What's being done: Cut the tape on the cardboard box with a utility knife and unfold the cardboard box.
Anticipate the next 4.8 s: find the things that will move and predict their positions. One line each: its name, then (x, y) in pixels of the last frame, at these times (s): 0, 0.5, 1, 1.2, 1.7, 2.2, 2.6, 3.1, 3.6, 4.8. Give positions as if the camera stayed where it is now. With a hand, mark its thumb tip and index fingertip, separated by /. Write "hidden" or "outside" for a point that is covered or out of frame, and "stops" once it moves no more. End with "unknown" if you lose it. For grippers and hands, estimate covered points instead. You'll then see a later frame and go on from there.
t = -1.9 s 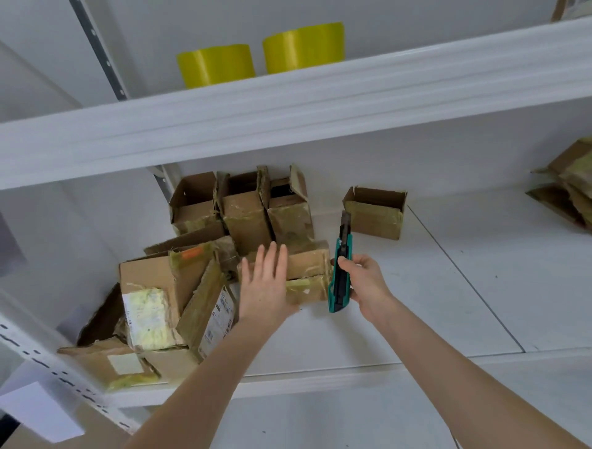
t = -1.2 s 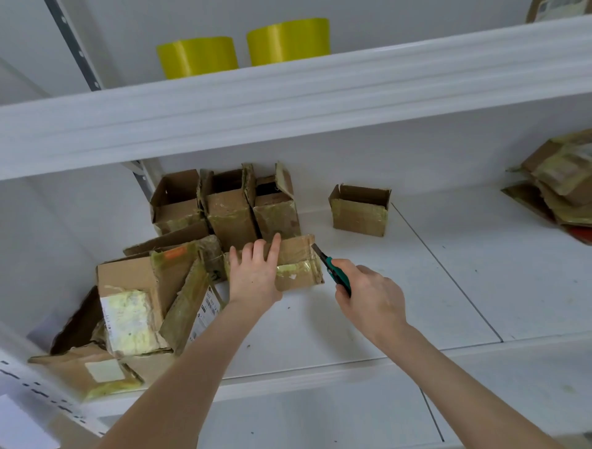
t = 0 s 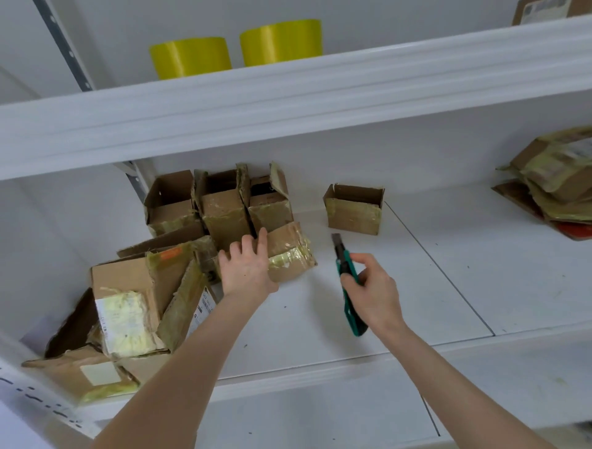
green utility knife: (350, 285) (350, 267) (366, 302) stops
cardboard box with orange tape mark: (271, 258) (288, 268) (296, 273) (294, 270) (292, 268) (307, 270) (309, 271) (322, 287) (289, 265) (296, 255)
left hand: (279, 278)/(258, 225) (283, 254)/(264, 243) (289, 256)/(276, 241) (290, 267)/(273, 223) (276, 240)/(273, 257) (277, 242)/(274, 260) (281, 243)/(272, 265) (294, 243)/(284, 262) (267, 236)/(233, 207) (241, 264)/(240, 246)
right hand: (342, 272)/(346, 255) (328, 264)/(343, 269) (305, 286)/(307, 287) (303, 281)/(301, 281) (314, 271)/(321, 274) (322, 275)/(323, 268) (335, 259)/(368, 222) (324, 256)/(353, 211) (343, 237)/(343, 259) (357, 264)/(344, 260)

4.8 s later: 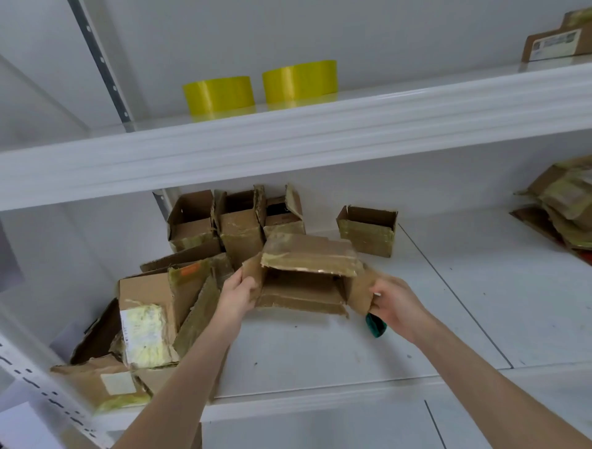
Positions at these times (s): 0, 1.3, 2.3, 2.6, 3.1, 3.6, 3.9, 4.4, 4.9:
cardboard box with orange tape mark: (308, 275) (315, 272) (314, 293) (315, 294) (319, 293) (296, 275) (303, 275) (329, 277) (316, 297)
left hand: (254, 282)/(255, 264) (282, 277)/(265, 247) (288, 256)/(282, 251) (294, 260)/(292, 264) (291, 249)/(282, 247) (291, 280)/(250, 236) (279, 276)/(251, 247) (287, 270)/(296, 255) (272, 316)/(290, 304)
right hand: (368, 286)/(356, 282) (350, 272)/(351, 263) (356, 306)/(340, 276) (334, 288)/(351, 277) (354, 281)/(357, 247) (359, 281)/(348, 264) (365, 284)/(354, 264) (355, 252)/(374, 252) (366, 276)/(364, 296)

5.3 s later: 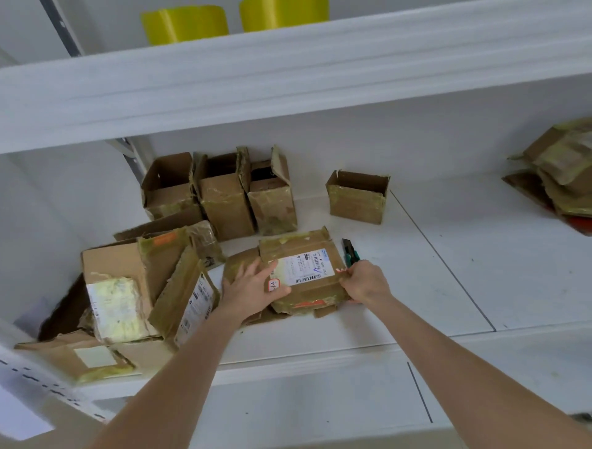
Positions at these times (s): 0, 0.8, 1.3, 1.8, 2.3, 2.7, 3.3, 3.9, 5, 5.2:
cardboard box with orange tape mark: (288, 276) (295, 294) (299, 297) (308, 303) (306, 298) (309, 296) (308, 288) (357, 240) (584, 188) (578, 190)
left hand: (290, 288)/(276, 259) (286, 273)/(277, 253) (300, 275)/(287, 252) (303, 273)/(290, 252) (311, 302)/(294, 272) (310, 299)/(294, 271) (293, 294)/(285, 277) (326, 244)/(309, 246) outside/(591, 165) outside/(574, 175)
right hand: (345, 275)/(346, 281) (300, 279)/(305, 256) (307, 280)/(315, 259) (305, 270)/(306, 251) (307, 268)/(309, 250) (313, 292)/(314, 268) (335, 301)/(352, 276) (448, 233)/(453, 217) outside outside

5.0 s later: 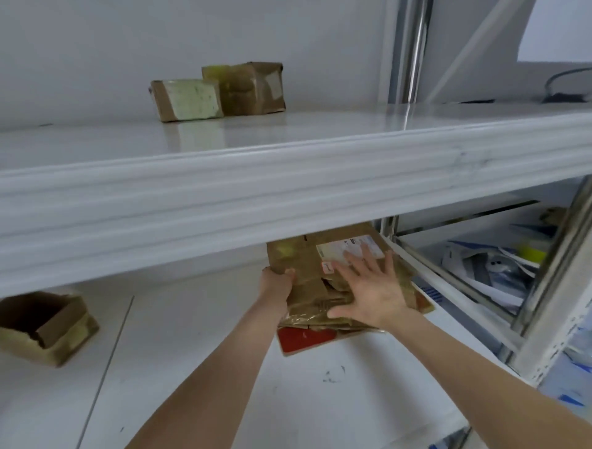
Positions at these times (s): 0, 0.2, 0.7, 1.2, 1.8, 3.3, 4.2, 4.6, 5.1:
small cardboard box with blue-edged sticker: (44, 328) (44, 328) (44, 328) (44, 328) (44, 328) outside outside outside outside
left hand: (290, 269)/(288, 269) (294, 287)/(281, 279) (301, 330)/(286, 306) (231, 380)/(206, 344) (16, 422)/(2, 380) outside outside outside outside
right hand: (325, 307)/(332, 256) (330, 322)/(329, 275) (329, 348)/(329, 285) (263, 361)/(257, 318) (57, 412)/(66, 363) outside outside outside outside

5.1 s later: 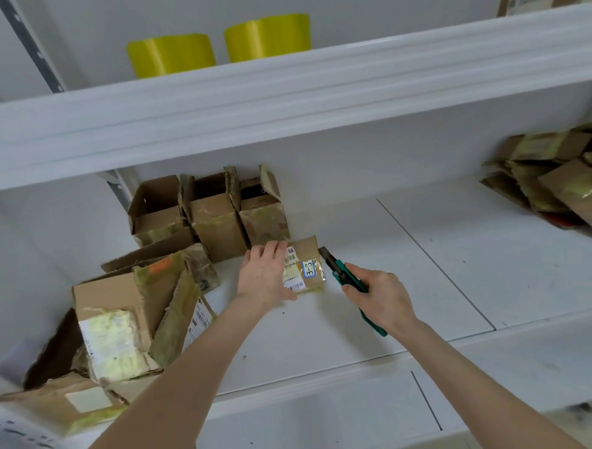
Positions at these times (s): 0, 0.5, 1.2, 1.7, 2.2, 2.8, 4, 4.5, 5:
green utility knife: (352, 290) (356, 301) (312, 254) (317, 258) (304, 256) (304, 253) (295, 270) (293, 308) (313, 317)
small cardboard box with blue-edged sticker: (290, 268) (286, 273) (293, 276) (297, 284) (284, 273) (283, 264) (281, 271) (276, 272) (272, 272)
left hand: (298, 292)/(282, 238) (293, 298)/(275, 246) (281, 247)/(250, 221) (295, 267)/(278, 246) (267, 257)/(259, 261) (280, 253)/(252, 218) (275, 256)/(262, 229) (266, 258)/(251, 234) (258, 254)/(239, 241)
right hand: (347, 283)/(337, 265) (349, 297)/(336, 289) (316, 248)/(313, 248) (318, 254)/(319, 252) (306, 254)/(311, 251) (308, 250)/(311, 245) (305, 274)/(304, 255) (305, 307)/(298, 288) (312, 306)/(311, 305)

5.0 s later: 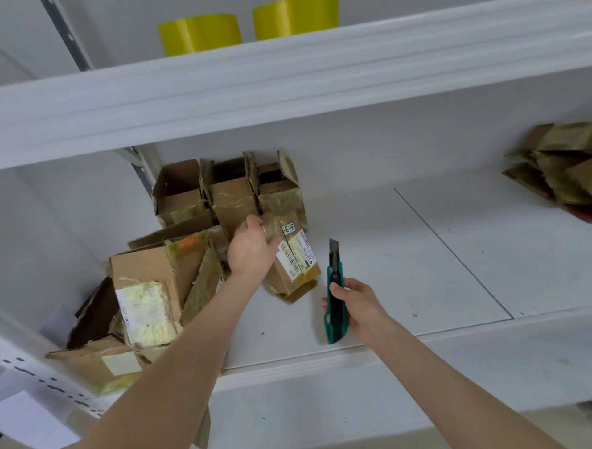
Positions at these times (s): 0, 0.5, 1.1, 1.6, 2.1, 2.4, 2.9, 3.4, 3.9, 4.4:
green utility knife: (336, 293) (325, 263) (341, 249) (373, 282) (367, 290) (382, 295) (359, 263) (369, 269) (369, 269) hidden
small cardboard box with blue-edged sticker: (290, 256) (279, 255) (296, 250) (305, 259) (304, 257) (304, 257) (306, 258) (306, 257) (304, 243) (320, 248)
left hand: (278, 237)/(259, 223) (255, 233)/(247, 225) (293, 271)/(256, 230) (310, 282)/(295, 227) (302, 280)/(294, 229) (300, 280)/(294, 230) (310, 259)/(282, 238) (289, 253)/(277, 250) (294, 251)/(276, 232) (286, 252)/(294, 258)
right hand: (330, 288)/(328, 287) (324, 256)/(325, 257) (337, 249)/(337, 244) (362, 273)/(360, 263) (353, 284)/(347, 271) (360, 291)/(350, 282) (360, 258)/(365, 247) (305, 261)/(308, 256) (309, 245)/(318, 242) (332, 248)/(335, 239)

